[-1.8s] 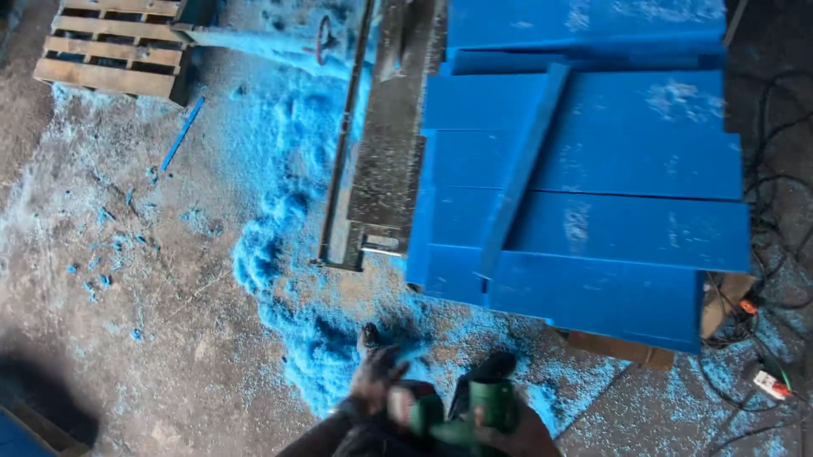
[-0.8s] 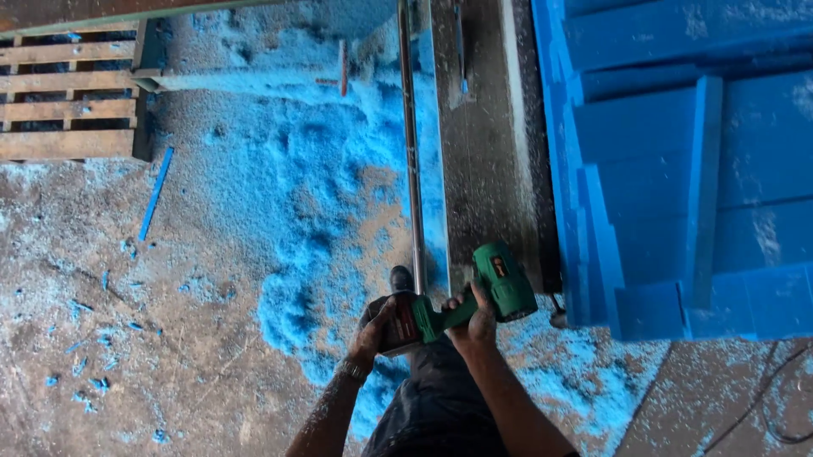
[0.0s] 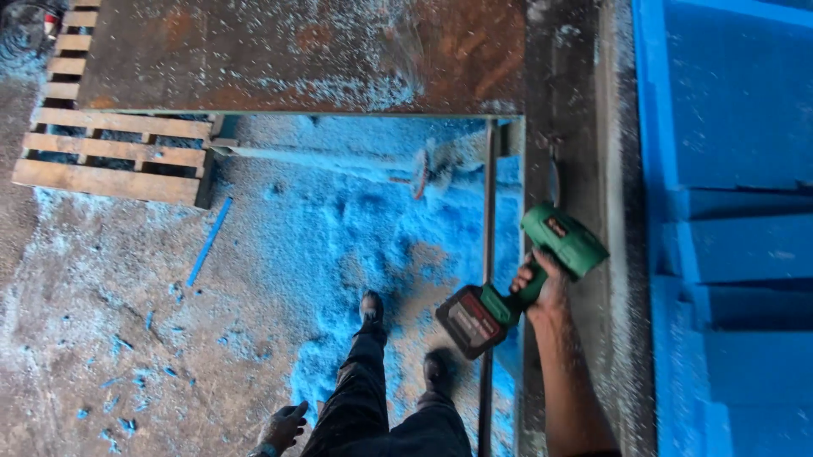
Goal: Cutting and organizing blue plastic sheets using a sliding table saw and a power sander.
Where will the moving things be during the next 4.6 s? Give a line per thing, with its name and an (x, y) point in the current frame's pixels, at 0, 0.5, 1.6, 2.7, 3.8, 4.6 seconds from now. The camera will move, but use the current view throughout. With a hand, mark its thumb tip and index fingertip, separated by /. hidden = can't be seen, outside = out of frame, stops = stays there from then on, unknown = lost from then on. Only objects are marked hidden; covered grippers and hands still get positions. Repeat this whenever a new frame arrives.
green cordless blower: (528, 277) (381, 160) (342, 43) (284, 104) (422, 421) outside
left hand: (307, 398)/(305, 408) (273, 299)/(278, 307) (291, 195)/(296, 205) (262, 80)/(259, 55) (414, 423)/(488, 418) outside
right hand: (535, 250)/(530, 260) (377, 129)/(380, 138) (330, 19)/(337, 28) (275, 112)/(282, 105) (405, 409)/(437, 401) outside

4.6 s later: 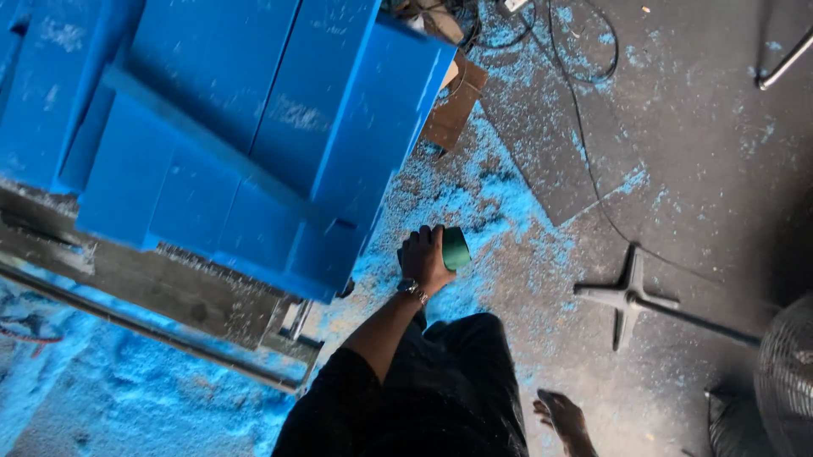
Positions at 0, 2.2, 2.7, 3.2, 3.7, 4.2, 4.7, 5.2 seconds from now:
left hand: (452, 275)/(442, 228) outside unknown

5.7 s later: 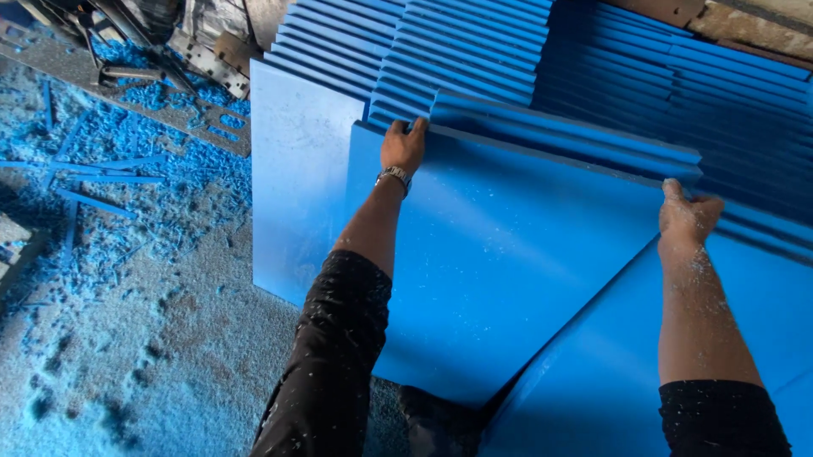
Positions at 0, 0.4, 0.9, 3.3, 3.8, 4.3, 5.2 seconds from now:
large blue plastic sheet: (502, 260) (510, 280) (446, 412) (251, 348) (92, 414) outside outside
left hand: (425, 119)/(408, 123) (397, 158)/(387, 157) (242, 375)/(230, 364) unknown
right hand: (668, 183)/(696, 197) (699, 238)/(701, 244) (656, 413)/(619, 395) (308, 405)/(315, 427) (129, 420)/(138, 438) outside outside

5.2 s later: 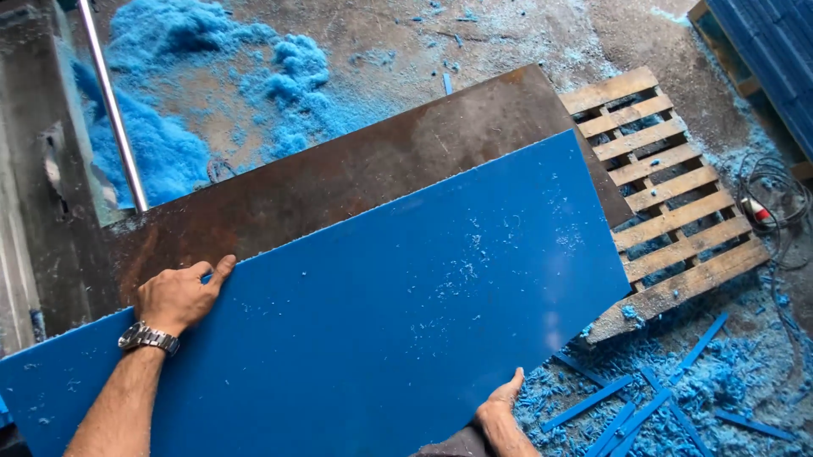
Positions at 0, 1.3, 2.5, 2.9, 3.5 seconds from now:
large blue plastic sheet: (356, 324) hidden (377, 309) (329, 247) (311, 238)
rusty metal sliding saw table: (381, 171) (381, 171) (356, 195) (305, 155) (298, 137)
left hand: (230, 264)/(213, 284) (266, 401)/(267, 403) (270, 451)/outside (260, 378)/(294, 391) (236, 352)/(272, 368)

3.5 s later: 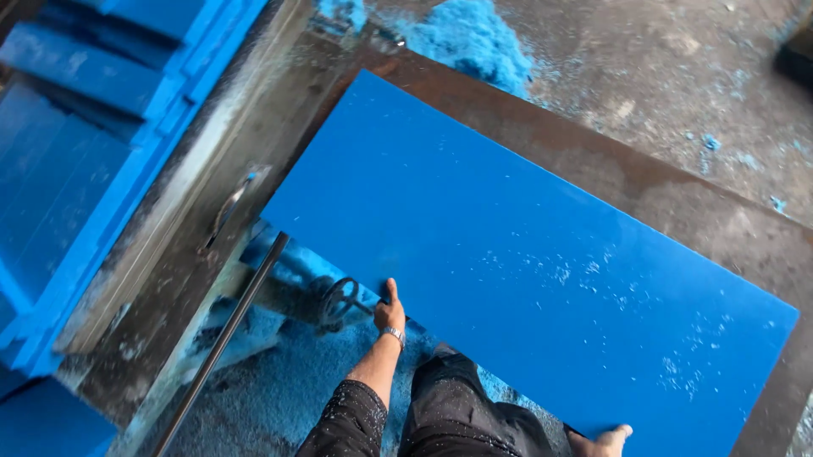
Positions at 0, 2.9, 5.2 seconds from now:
large blue plastic sheet: (527, 273) (521, 164) (331, 204)
rusty metal sliding saw table: (597, 165) (529, 164) (316, 112)
left hand: (391, 280)/(393, 309) (687, 90)/(668, 106) unknown

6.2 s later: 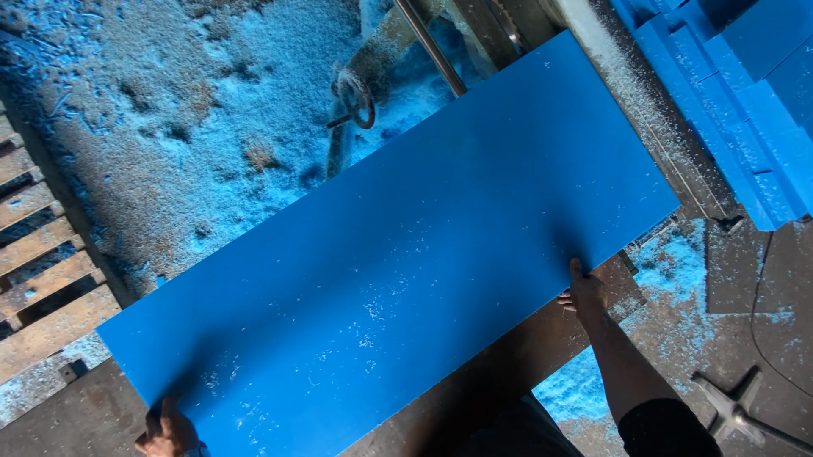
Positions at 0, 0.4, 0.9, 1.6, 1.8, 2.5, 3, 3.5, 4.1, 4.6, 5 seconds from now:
large blue plastic sheet: (394, 267) (420, 200) (437, 236) (401, 250) stops
left hand: (167, 398)/(167, 407) (203, 337)/(175, 356) (275, 360)/(232, 371) (530, 272)/(519, 250) (604, 256)/(591, 236) outside outside outside outside outside outside
right hand: (574, 260)/(565, 284) (539, 248)/(533, 260) (517, 293)/(514, 303) (595, 343)/(584, 348) (639, 342)/(623, 356) (760, 269)/(743, 279) (743, 163)/(734, 168) (712, 108)/(698, 114) (706, 83)/(688, 90) (701, 114)/(692, 123) unknown

